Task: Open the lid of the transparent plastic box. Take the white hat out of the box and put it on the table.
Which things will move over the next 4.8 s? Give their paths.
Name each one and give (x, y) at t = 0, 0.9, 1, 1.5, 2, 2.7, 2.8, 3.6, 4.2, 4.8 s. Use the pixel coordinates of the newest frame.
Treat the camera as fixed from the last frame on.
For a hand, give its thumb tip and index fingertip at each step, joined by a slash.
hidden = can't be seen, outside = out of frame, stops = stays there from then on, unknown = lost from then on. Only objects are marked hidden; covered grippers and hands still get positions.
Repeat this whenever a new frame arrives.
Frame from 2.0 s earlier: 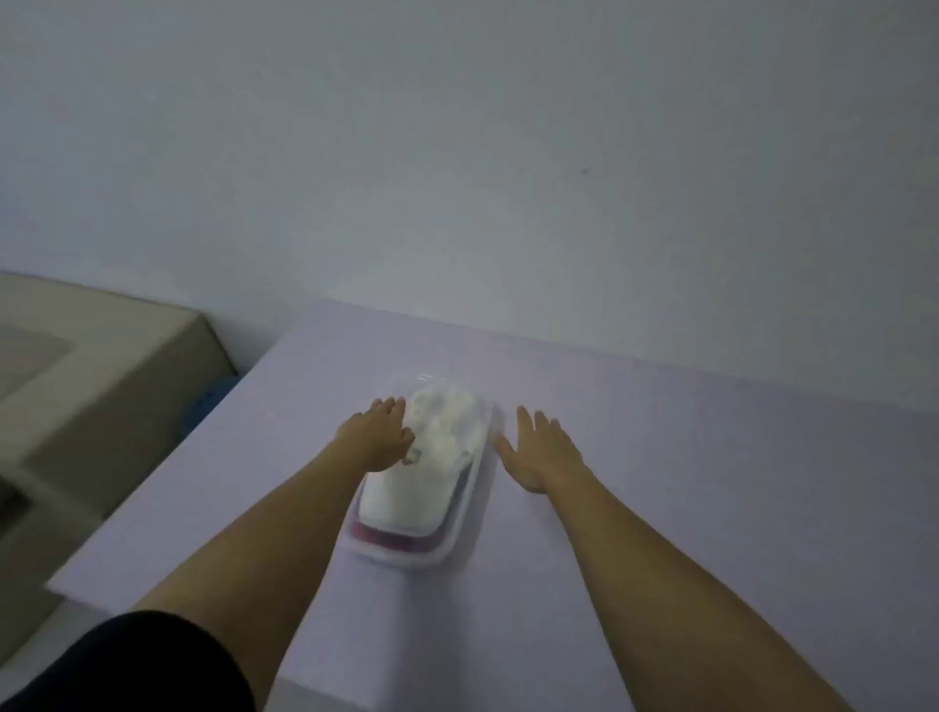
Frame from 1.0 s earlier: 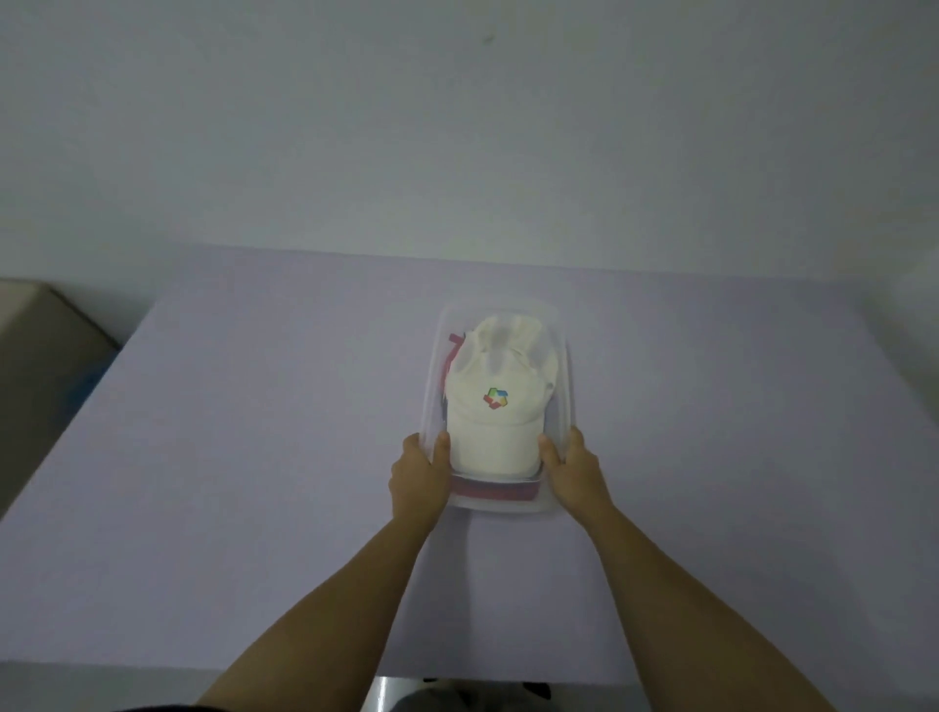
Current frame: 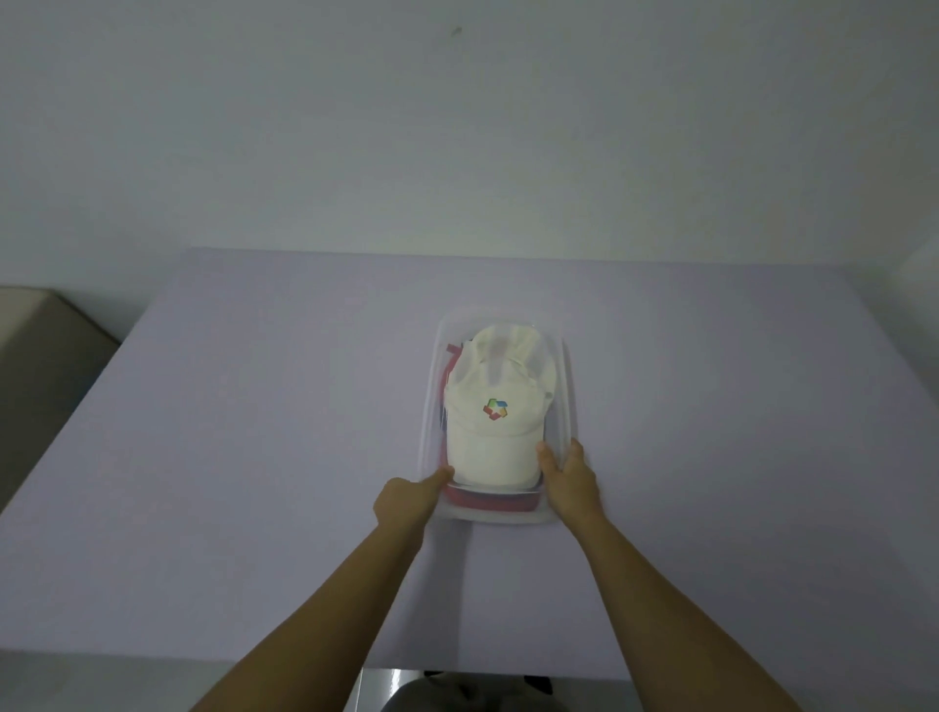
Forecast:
transparent plastic lid: (494, 414) (410, 354) (346, 355) (365, 420) stops
white cap with colorful logo: (496, 410) (496, 410) (496, 410) (496, 410) (496, 410) (494, 401) (492, 384) (624, 349) (617, 327) (617, 327)
red cap with black patch: (491, 501) (491, 501) (491, 501) (491, 501) (491, 501) (491, 501) (491, 501) (491, 501) (491, 501) (487, 401)
left hand: (448, 464)/(424, 491) (333, 408)/(317, 390) (277, 408)/(264, 390) (306, 466)/(291, 453) (327, 447)/(297, 425) (442, 423)/(425, 395) (440, 426)/(423, 395) (429, 430)/(412, 399) (434, 434)/(414, 398) (434, 426)/(420, 396)
right hand: (541, 442)/(568, 436) (551, 488)/(569, 440) (554, 494)/(569, 439) (553, 496)/(570, 439) (544, 474)/(554, 413) (519, 478)/(504, 395) (524, 447)/(507, 381) (663, 410)/(636, 360) (526, 449)/(503, 405) (522, 456)/(506, 388)

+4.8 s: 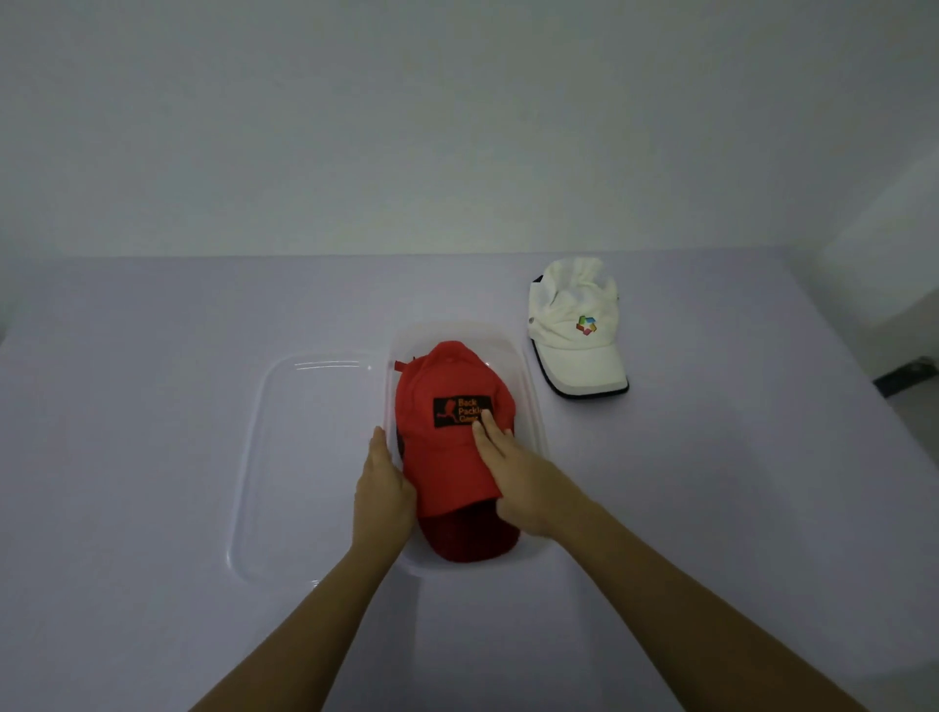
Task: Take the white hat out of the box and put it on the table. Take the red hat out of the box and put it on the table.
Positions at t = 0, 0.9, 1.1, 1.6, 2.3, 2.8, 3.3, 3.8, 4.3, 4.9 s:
red cap with black patch: (453, 426) (737, 420) (727, 451) (745, 444) stops
dark blue cap with maroon brim: (469, 531) (469, 531) (469, 531) (469, 531) (465, 459) (556, 386) (687, 480) (654, 460) (667, 439) (662, 439)
left hand: (396, 465)/(375, 429) (718, 430)/(699, 404) (719, 464)/(704, 446) (686, 436)/(663, 401) (451, 450)/(430, 442) (524, 335)/(491, 360) (648, 430)/(612, 434) (625, 436)/(584, 450) (624, 430)/(642, 431) (606, 421)/(628, 423)
right hand: (501, 491)/(476, 414) (776, 490)/(834, 436) (780, 510)/(812, 453) (756, 519)/(755, 437) (473, 450)/(502, 404) (570, 412)/(593, 334) (741, 432)/(717, 419) (719, 462)/(681, 470) (711, 438)/(693, 445) (724, 415)/(674, 426)

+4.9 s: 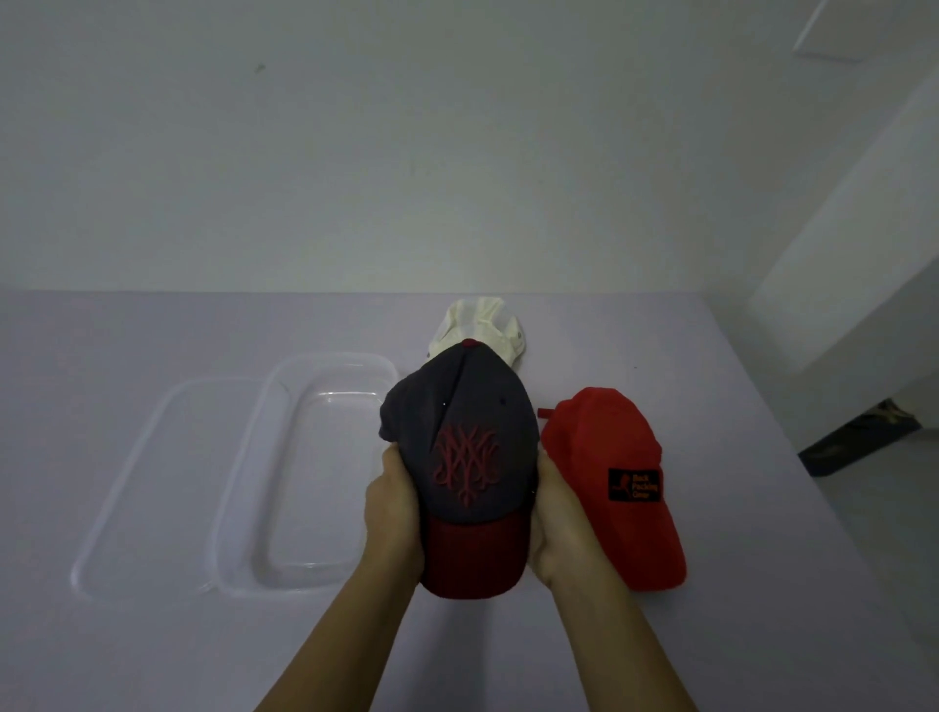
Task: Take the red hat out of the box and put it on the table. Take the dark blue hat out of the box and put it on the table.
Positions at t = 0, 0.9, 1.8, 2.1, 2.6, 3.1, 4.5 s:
dark blue cap with maroon brim: (468, 467) (483, 460) (484, 459) (475, 470) (476, 537) (484, 546) (481, 529)
left hand: (405, 446)/(441, 451) (423, 446)/(447, 447) (368, 387)/(370, 376) (443, 371)/(460, 387) (459, 417)/(451, 458) (442, 456)/(450, 473) (448, 451)/(447, 434)
right hand: (527, 445)/(494, 457) (558, 446)/(528, 448) (575, 431)/(538, 425) (558, 424)/(553, 417) (515, 460)/(503, 460) (525, 470)/(522, 469) (525, 449)/(512, 455)

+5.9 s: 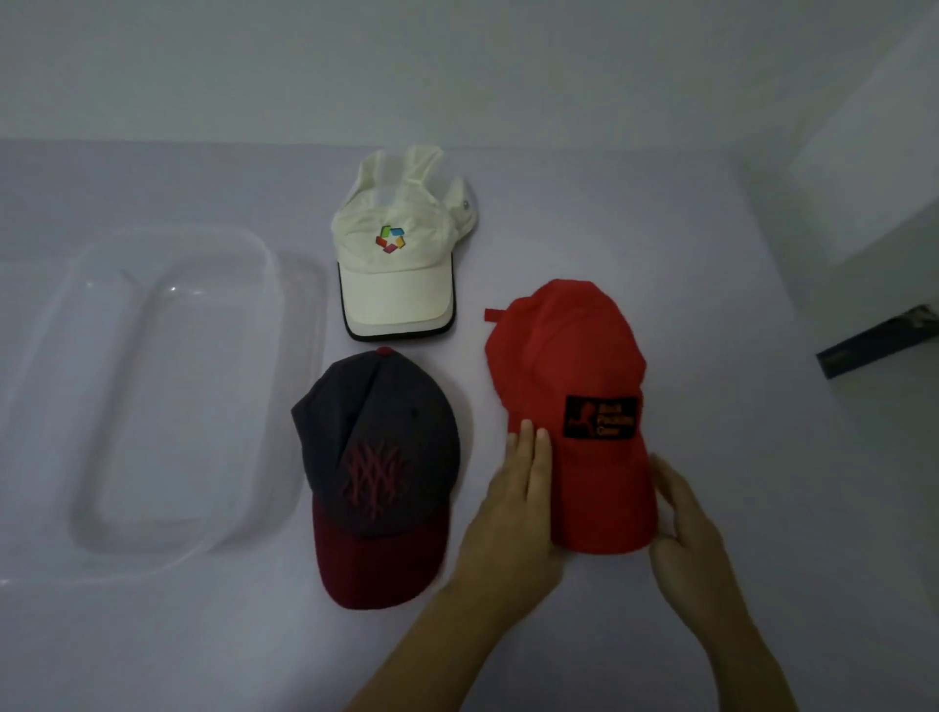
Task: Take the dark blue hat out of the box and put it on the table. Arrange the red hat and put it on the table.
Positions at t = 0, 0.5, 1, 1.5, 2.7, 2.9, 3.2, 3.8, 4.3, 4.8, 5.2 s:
red cap with black patch: (578, 414) (575, 432) (613, 446) (630, 440) (545, 485) (597, 510) (601, 526) (570, 487) (564, 481) stops
left hand: (546, 525)/(534, 427) (576, 550)/(558, 457) (617, 531)/(588, 437) (626, 525)/(615, 441) (561, 365)/(577, 363) (627, 397)/(637, 387) (579, 372)/(568, 418) (531, 374)/(529, 398) (531, 363)/(531, 392) (530, 355)/(527, 379) (521, 370)/(517, 350)
right hand: (654, 532)/(651, 449) (612, 532)/(638, 463) (641, 548)/(663, 462) (664, 524)/(691, 437) (666, 550)/(692, 462) (710, 459)/(684, 405) (688, 403)/(655, 427) (619, 382)/(604, 397) (609, 360)/(594, 394) (620, 350)/(607, 389) (644, 398)/(621, 405)

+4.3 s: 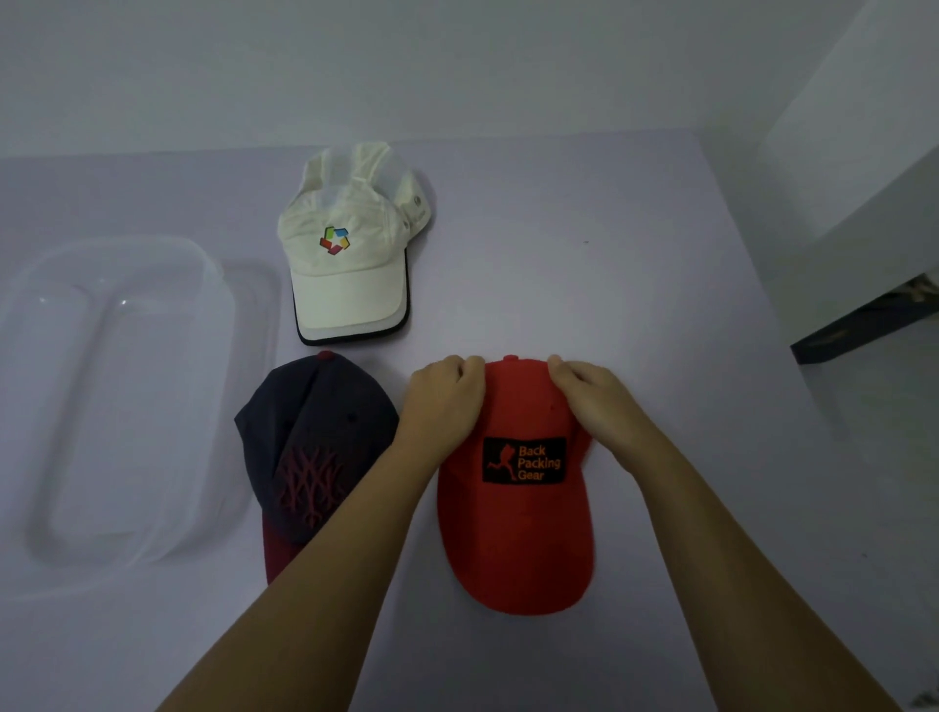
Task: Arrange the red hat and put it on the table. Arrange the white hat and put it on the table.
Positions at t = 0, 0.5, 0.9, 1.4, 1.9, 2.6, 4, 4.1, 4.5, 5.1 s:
white cap with colorful logo: (345, 245) (345, 245) (345, 245) (345, 245) (345, 245) (334, 203) (245, 193) (224, 217) (249, 248) (226, 204)
left hand: (470, 361)/(467, 390) (469, 352)/(468, 377) (456, 369)/(457, 347) (365, 283)/(368, 245) (260, 275)/(279, 253) (290, 271)/(288, 192) (67, 5)/(146, 78) (58, 4)/(130, 98) (101, 9)/(134, 73) outside/(111, 125)
right hand: (550, 354)/(541, 389) (560, 343)/(550, 383) (587, 392)/(567, 399) (558, 309)/(548, 283) (364, 309)/(364, 248) (344, 272)/(362, 188) (260, 322)/(166, 157) (306, 340)/(183, 147) (168, 54)/(202, 104) (159, 182)/(217, 216)

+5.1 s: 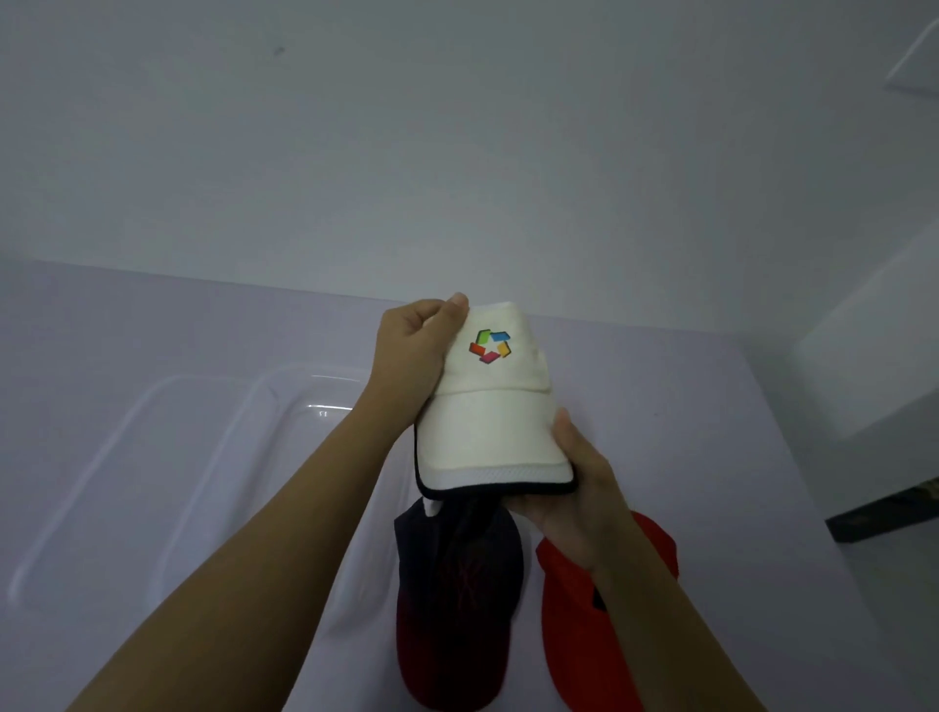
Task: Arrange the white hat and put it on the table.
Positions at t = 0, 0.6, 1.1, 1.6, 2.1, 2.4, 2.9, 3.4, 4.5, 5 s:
white cap with colorful logo: (490, 391) (496, 383) (495, 386) (480, 425) (481, 421) (479, 427) (481, 425) (480, 424) (477, 411) (477, 411)
dark blue cap with maroon brim: (458, 595) (458, 595) (458, 595) (458, 595) (458, 595) (458, 595) (458, 595) (458, 595) (458, 595) (471, 615)
left hand: (463, 297)/(457, 349) (461, 411)/(478, 399) (463, 407)/(475, 401) (456, 428)/(446, 437) (464, 363)/(469, 363) (472, 366)/(467, 371) (473, 381)/(461, 363) (472, 381)/(439, 363) (438, 453)/(434, 443) (443, 489)/(443, 512)
right hand: (555, 420)/(498, 403) (529, 401)/(518, 387) (501, 404)/(505, 390) (494, 435)/(516, 427) (501, 379)/(498, 367) (498, 380)/(499, 376) (495, 395)/(506, 365) (489, 405)/(523, 372) (510, 474)/(510, 460) (496, 498)/(489, 512)

